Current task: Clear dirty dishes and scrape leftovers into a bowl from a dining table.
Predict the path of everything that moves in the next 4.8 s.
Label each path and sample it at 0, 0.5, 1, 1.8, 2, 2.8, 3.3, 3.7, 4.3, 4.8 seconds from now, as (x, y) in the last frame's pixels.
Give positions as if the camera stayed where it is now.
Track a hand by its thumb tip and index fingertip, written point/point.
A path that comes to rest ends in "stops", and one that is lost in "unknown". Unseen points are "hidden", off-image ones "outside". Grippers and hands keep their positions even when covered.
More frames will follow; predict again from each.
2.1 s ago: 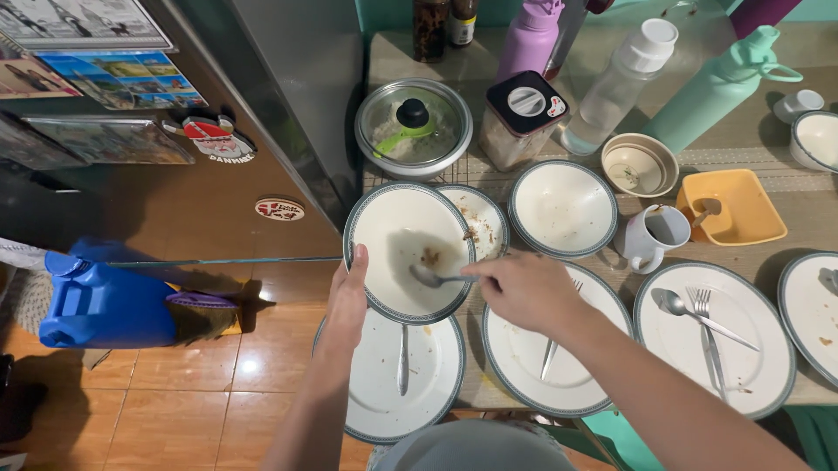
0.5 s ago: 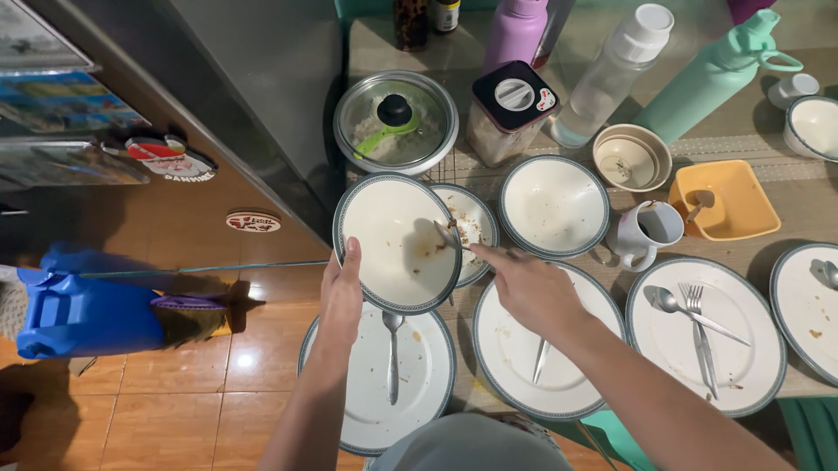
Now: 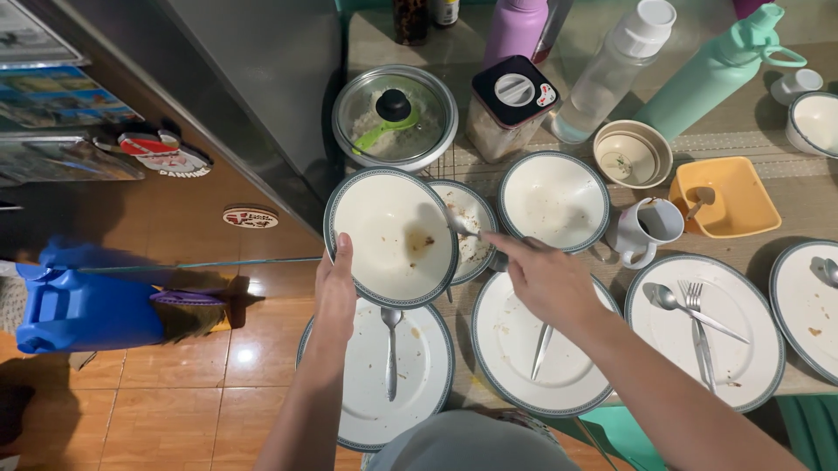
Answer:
white bowl with gray rim: (390, 238) (393, 239) (392, 241) (393, 233) (461, 221) (529, 214) (557, 199) stops
metal spoon: (477, 233) (462, 244) (429, 281) (499, 240) (569, 239) (776, 323) outside outside outside outside
left hand: (340, 236)/(346, 236) (347, 236)/(352, 233) (347, 236)/(352, 232) (348, 229)/(345, 225) (418, 215)/(409, 214) (505, 223)/(475, 213) (577, 253)/(562, 213) (757, 316)/(759, 296) outside outside
right hand: (515, 265)/(489, 232) (504, 266)/(476, 243) (477, 295)/(445, 278) (524, 271)/(514, 242) (585, 282)/(582, 258) (777, 373)/(772, 350) outside/(822, 398) outside outside outside

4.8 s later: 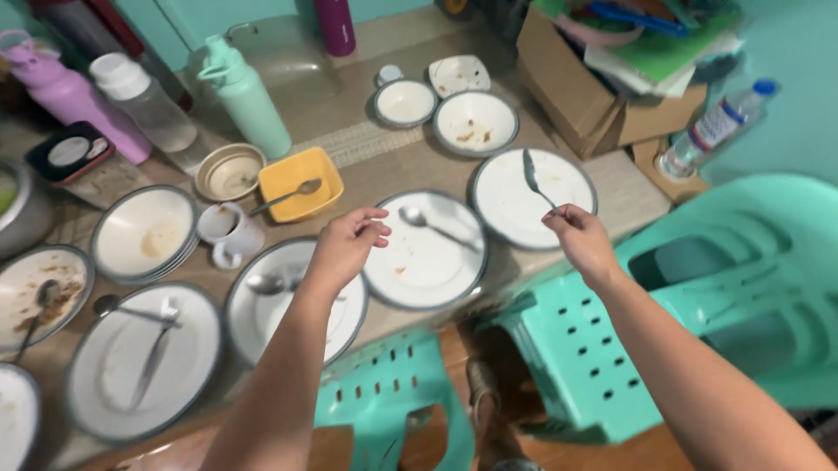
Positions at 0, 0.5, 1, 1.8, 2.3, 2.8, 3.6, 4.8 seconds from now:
metal spoon: (541, 190) (524, 121) (506, 104) (428, 138) (196, 310) (30, 344) outside (4, 291)
white bowl with gray rim: (475, 123) (475, 123) (472, 123) (386, 195) (144, 420) outside outside outside
left hand: (377, 224)/(385, 216) (452, 151)/(451, 147) (449, 139)/(432, 138) (359, 226)/(361, 224) outside outside outside outside
right hand: (551, 218)/(545, 223) (536, 140)/(544, 141) (509, 130)/(524, 132) (435, 178)/(463, 164) (225, 363)/(258, 341) (76, 392)/(108, 375) outside (37, 295)/(30, 285)

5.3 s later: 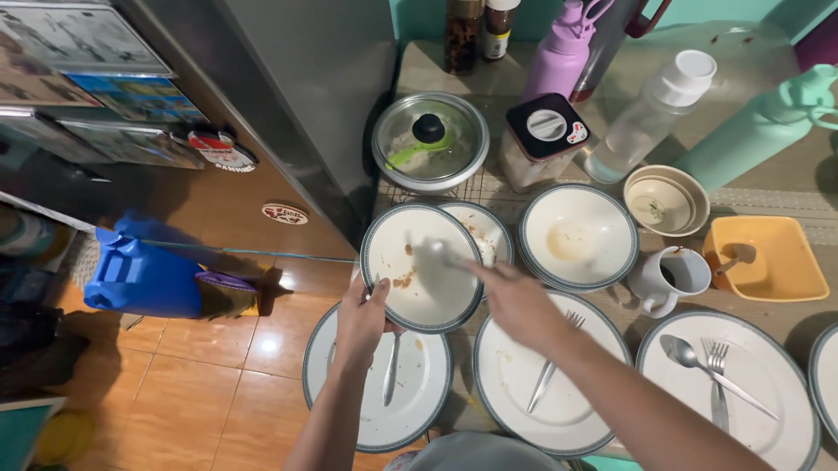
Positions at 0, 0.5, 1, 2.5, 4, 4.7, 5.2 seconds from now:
metal spoon: (452, 258) (425, 295) (439, 264) (437, 272) (461, 269) (479, 267) (546, 261)
white bowl with gray rim: (422, 268) (426, 268) (428, 273) (426, 267) (422, 279) (418, 283) (465, 278)
left hand: (383, 280)/(387, 271) (385, 281)/(393, 278) (391, 290)/(393, 279) (393, 288)/(391, 263) (389, 297)/(383, 267) (388, 302)/(374, 263) (414, 293)/(414, 281)
right hand: (494, 288)/(474, 257) (481, 323)/(454, 289) (474, 297)/(457, 263) (477, 303)/(459, 268) (492, 309)/(477, 270) (504, 302)/(487, 267) (553, 285)/(558, 303)

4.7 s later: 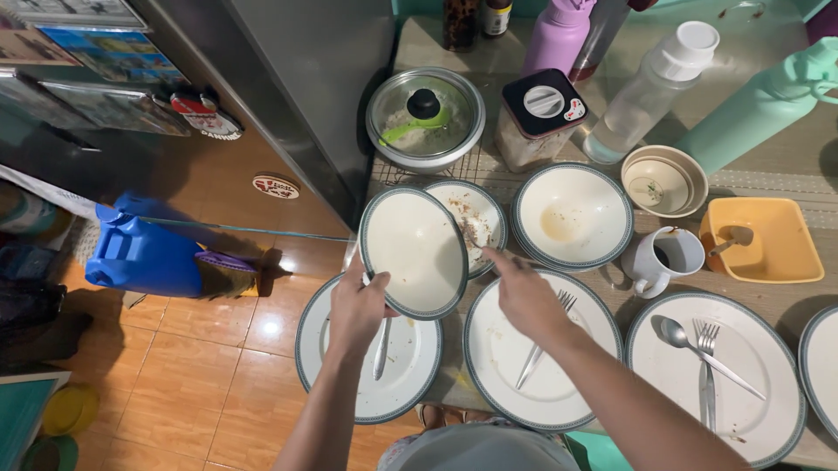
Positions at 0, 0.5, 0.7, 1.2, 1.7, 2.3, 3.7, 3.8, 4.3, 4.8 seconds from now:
metal spoon: (477, 243) (545, 238) (587, 233) (660, 264) (662, 272) (811, 268) (622, 267) (624, 267) (829, 277) (765, 228)
white bowl with gray rim: (412, 253) (456, 251) (513, 240) (562, 228) (562, 223) (585, 213) stops
yellow square bowl: (761, 239) (761, 239) (761, 239) (761, 239) (761, 239) (776, 240) (580, 273) (579, 273) (575, 248) (529, 241)
small metal spoon: (729, 241) (729, 241) (729, 241) (729, 241) (729, 241) (729, 241) (572, 281) (573, 278) (745, 293) (688, 272)
left hand: (384, 274)/(371, 237) (411, 267)/(412, 256) (470, 250)/(468, 241) (526, 236)/(505, 220) (531, 242)/(502, 233) (587, 230)/(578, 200) (542, 260)/(520, 243) (541, 264)/(522, 244) (542, 244)/(520, 218) (476, 223)/(469, 220)
right hand: (501, 278)/(486, 243) (552, 262)/(556, 281) (565, 277)/(597, 295) (640, 311)/(667, 330) (642, 315)/(677, 332) (750, 285)/(753, 304) (600, 322)/(636, 339) (605, 328)/(634, 348) (781, 326)/(795, 341) (742, 265)/(758, 286)

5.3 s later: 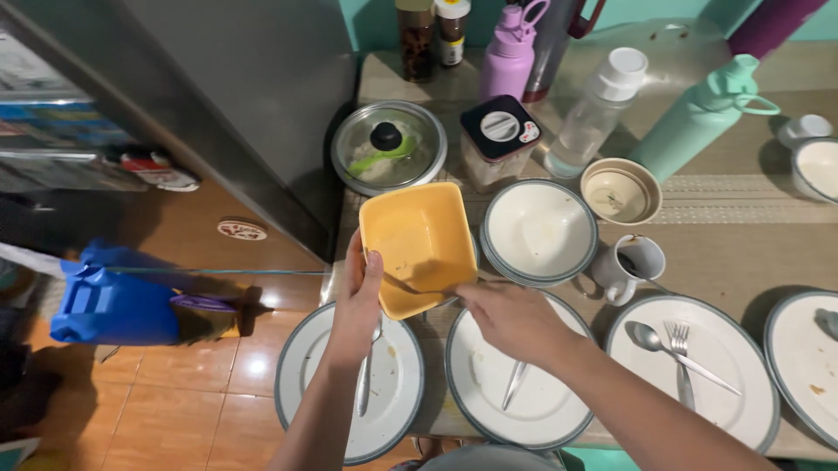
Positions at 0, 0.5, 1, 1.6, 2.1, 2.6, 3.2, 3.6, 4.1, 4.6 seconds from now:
metal spoon: (422, 290) (421, 273) (402, 279) (414, 275) (407, 269) (428, 264) (443, 263) (518, 258) (629, 200) (658, 186)
yellow square bowl: (418, 249) (383, 251) (382, 248) (389, 246) (386, 236) (384, 234) (377, 229) (429, 220) (533, 218) (543, 225)
left hand: (373, 252)/(371, 226) (359, 266)/(334, 230) (365, 272)/(333, 227) (377, 273)/(342, 222) (375, 263)/(338, 217) (384, 265)/(343, 214) (380, 259)/(334, 214) (399, 224)/(374, 214) (499, 221)/(491, 227) (513, 225)/(491, 223)
right hand: (470, 305)/(457, 290) (463, 292)/(452, 286) (441, 302)/(435, 294) (448, 295)/(443, 290) (435, 296)/(432, 280) (452, 296)/(450, 279) (473, 296)/(471, 281) (542, 294)/(538, 277) (628, 242)/(652, 257) (642, 220)/(659, 230)

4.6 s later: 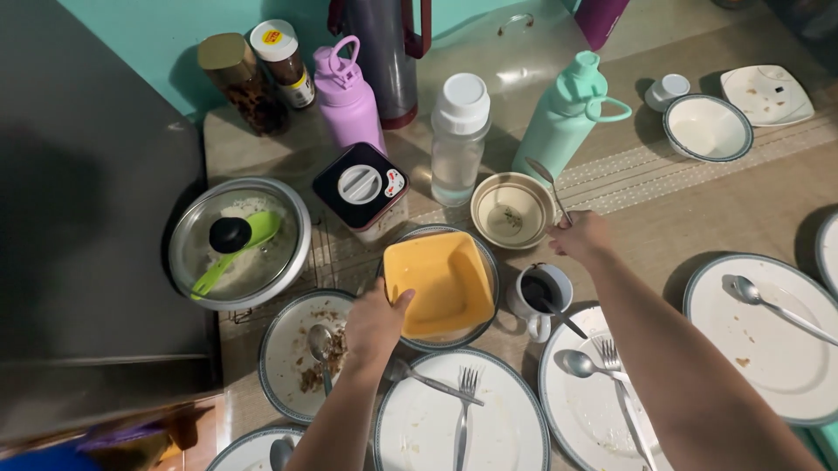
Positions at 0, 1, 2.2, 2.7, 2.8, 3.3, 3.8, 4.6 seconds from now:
metal spoon: (553, 190) (487, 209) (642, 449) outside outside outside outside (807, 82)
yellow square bowl: (439, 284) (438, 314) stops
beige round bowl: (512, 211) (450, 265) (442, 280) stops
left hand: (410, 289)/(389, 289) (392, 316)/(371, 286) outside/(482, 450) outside/(726, 432) outside/(784, 422) outside outside (785, 158)/(762, 145)
right hand: (547, 228)/(565, 236) (497, 256)/(524, 267) outside outside outside outside outside (797, 121)/(804, 125)

